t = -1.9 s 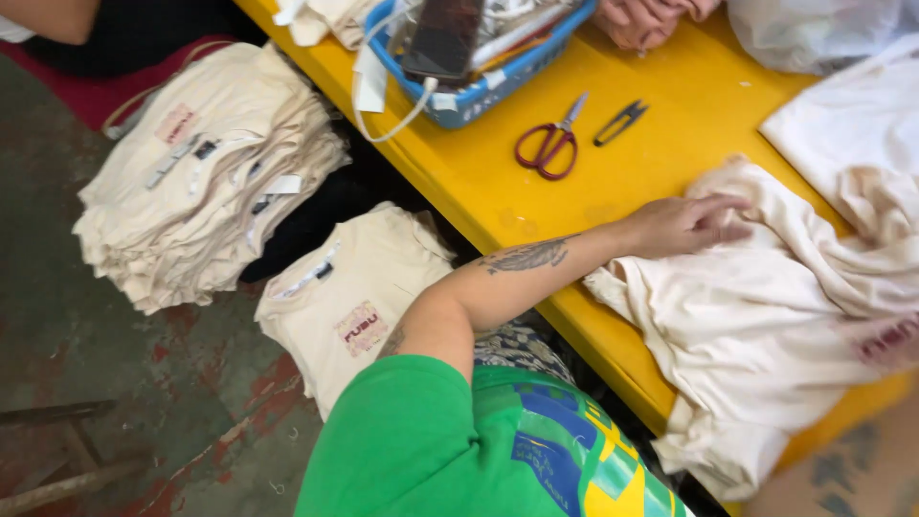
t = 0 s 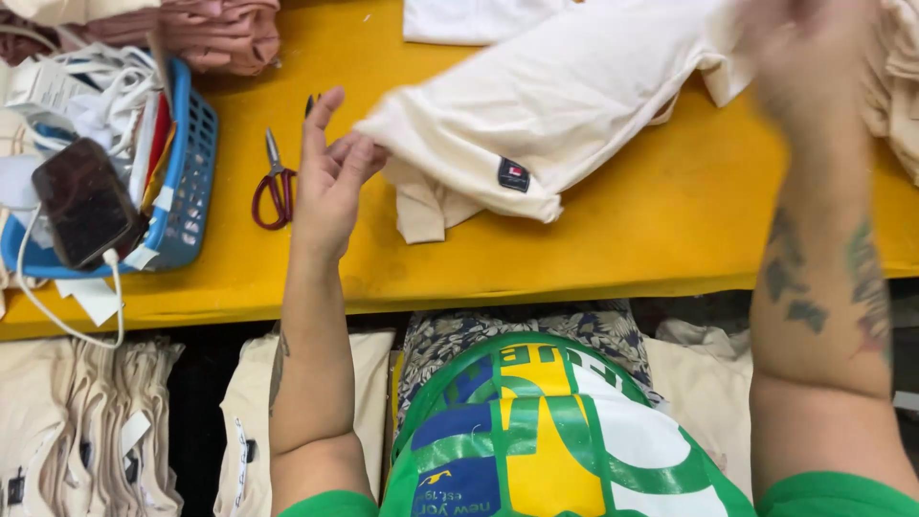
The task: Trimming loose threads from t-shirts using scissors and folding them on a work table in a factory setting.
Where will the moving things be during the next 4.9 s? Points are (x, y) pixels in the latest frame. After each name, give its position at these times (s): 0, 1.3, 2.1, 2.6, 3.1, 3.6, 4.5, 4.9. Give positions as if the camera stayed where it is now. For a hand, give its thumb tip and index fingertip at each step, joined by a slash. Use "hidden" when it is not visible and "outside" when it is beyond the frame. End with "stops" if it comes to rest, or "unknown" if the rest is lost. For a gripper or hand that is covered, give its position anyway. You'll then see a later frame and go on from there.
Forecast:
cream FUBU t-shirt: (553, 108) (532, 55) (481, 100) (468, 82) (476, 71) (483, 68) (485, 48) (485, 45)
red-handled scissors: (276, 184) (276, 184) (276, 184) (278, 171) (287, 180) (404, 165) (432, 141) (438, 140)
left hand: (366, 141)/(340, 97) (267, 42)/(281, 4) (449, 162)/(469, 144) (317, 182)/(311, 174) (294, 199)/(272, 199) (402, 187)/(391, 150) (418, 161)/(428, 105) (421, 161)/(436, 108)

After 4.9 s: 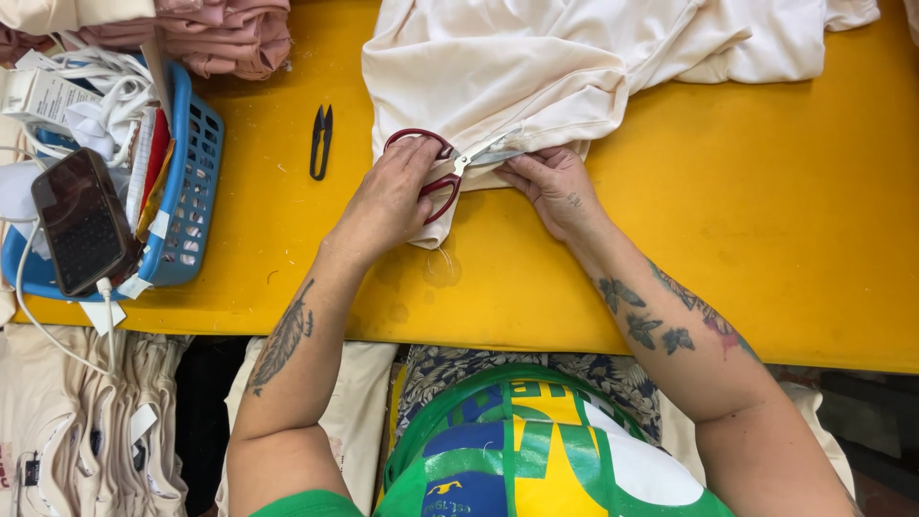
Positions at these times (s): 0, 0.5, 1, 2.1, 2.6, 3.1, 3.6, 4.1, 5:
right hand: (508, 156)/(509, 140) (506, 155)/(506, 142) (514, 150)/(512, 136) (513, 142)/(502, 137) stops

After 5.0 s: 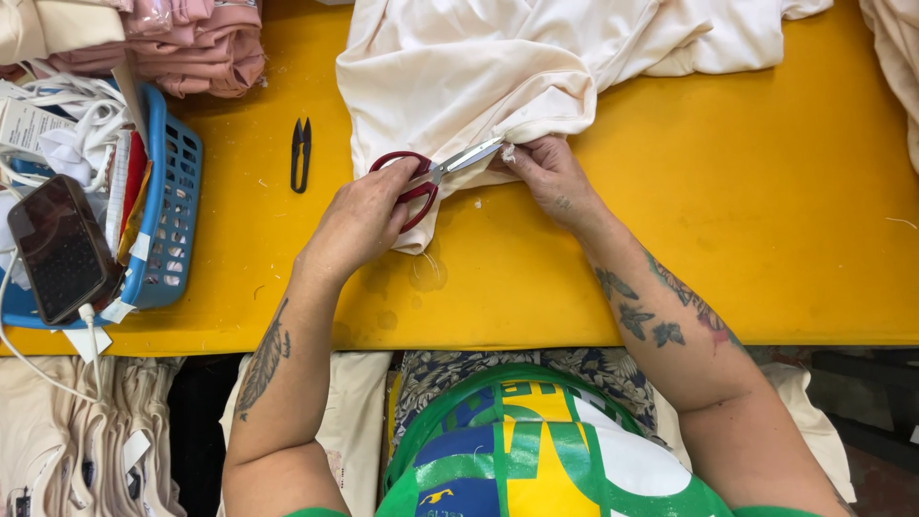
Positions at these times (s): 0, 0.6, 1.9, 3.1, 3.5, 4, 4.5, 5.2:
cream FUBU t-shirt: (477, 79) (470, 98) (587, 113) (537, 138) (540, 136) (540, 132) (542, 137) (537, 142)
red-handled scissors: (427, 177) (264, 193) (225, 205) stops
left hand: (400, 211)/(419, 165) (277, 212)/(246, 183) (331, 153)/(316, 140) (337, 204)/(322, 172) (336, 209)/(325, 181) (339, 211)/(328, 185) (345, 217)/(332, 187) (346, 223)/(331, 190)
right hand: (495, 146)/(483, 133) (523, 148)/(508, 146) (867, 104)/(856, 81) (501, 179)/(498, 171) (567, 137)/(568, 135) (618, 116)/(622, 115) (637, 128)/(636, 118) (641, 130)/(642, 122)

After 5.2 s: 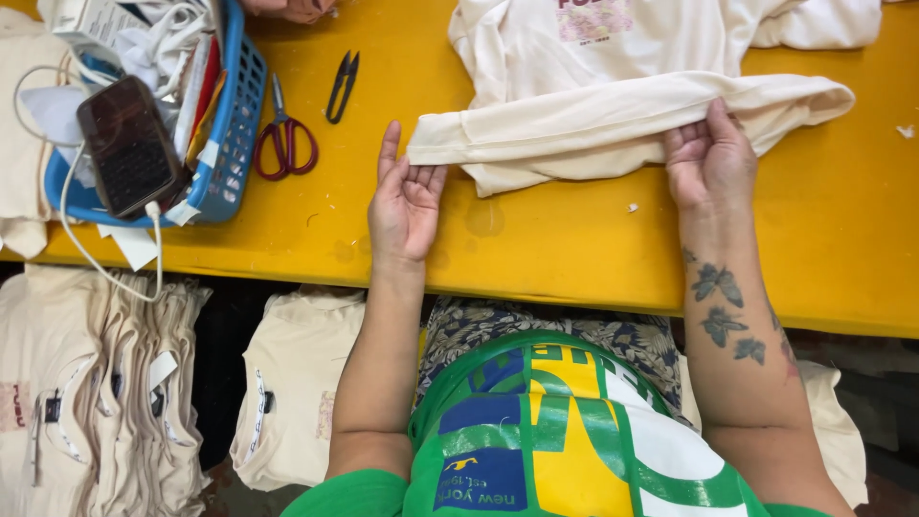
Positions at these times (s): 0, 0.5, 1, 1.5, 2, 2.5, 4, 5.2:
cream FUBU t-shirt: (610, 98) (617, 98) (615, 93) (612, 97) (614, 94) (635, 77) (606, 100) (601, 107)
left hand: (406, 160)/(393, 126) (423, 165)/(415, 125) (477, 198)/(474, 155) (475, 202)/(473, 165) (502, 173)/(498, 138) (606, 145)/(601, 149) (508, 174)/(501, 193) (410, 129)/(405, 112)
right hand: (713, 101)/(716, 92) (649, 137)/(627, 126) (538, 160)/(537, 148) (538, 154)/(534, 141) (614, 130)/(603, 115) (779, 109)/(757, 82) (701, 115)/(697, 101) (527, 201)/(539, 172)

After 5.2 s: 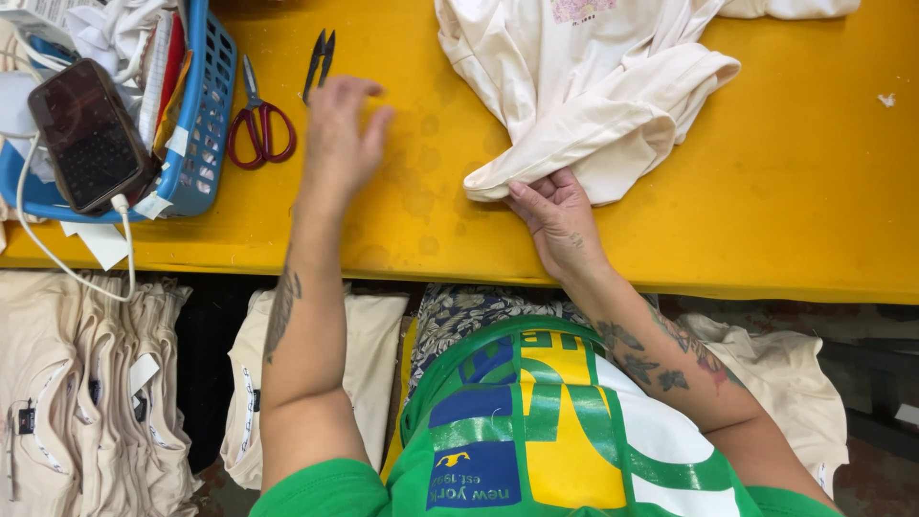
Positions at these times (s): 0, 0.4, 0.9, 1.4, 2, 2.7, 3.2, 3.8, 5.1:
cream FUBU t-shirt: (589, 86) (588, 92) (594, 94) (588, 69) (516, 41) (484, 41) (509, 4) outside (451, 34)
red-handled scissors: (257, 118) (256, 110) (277, 126) (268, 117) stops
left hand: (391, 114)/(384, 96) (289, 125)/(266, 113) (291, 134)/(264, 149) (436, 165)/(445, 148) (332, 39)/(325, 0) (361, 19)/outside (398, 47)/(408, 32) (416, 82)/(407, 32) (386, 96)/(383, 72)
right hand: (515, 187)/(526, 156) (516, 176)/(512, 161) (528, 172)/(533, 148) (551, 127)/(522, 142) (478, 23)/(460, 18) (464, 39)/(452, 25) outside outside (495, 2)/outside

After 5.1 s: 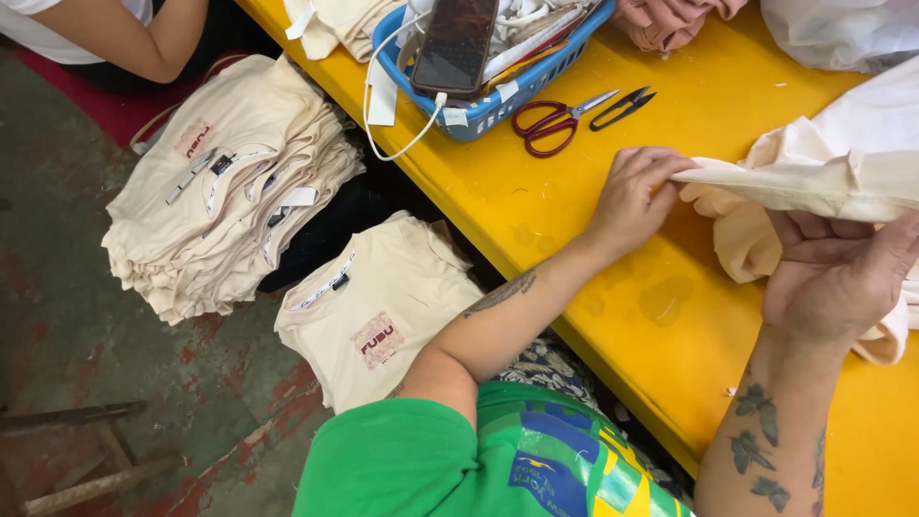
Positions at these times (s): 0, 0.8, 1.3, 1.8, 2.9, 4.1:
cream FUBU t-shirt: (804, 194) (794, 197) (782, 196) (783, 194) (777, 191) (894, 245)
red-handled scissors: (560, 121) (560, 121) (560, 121) (560, 121) (560, 121) (538, 150)
left hand: (678, 182)/(696, 167) (672, 205)/(681, 190) (668, 206)/(679, 192) (666, 201)/(678, 188) (672, 195)/(677, 181) (533, 163)/(519, 151)
right hand: outside/(864, 158) (892, 213)/(867, 161) (882, 216)/(865, 161) (886, 220)/(868, 169) (882, 215)/(878, 177) (813, 242)/(819, 227)

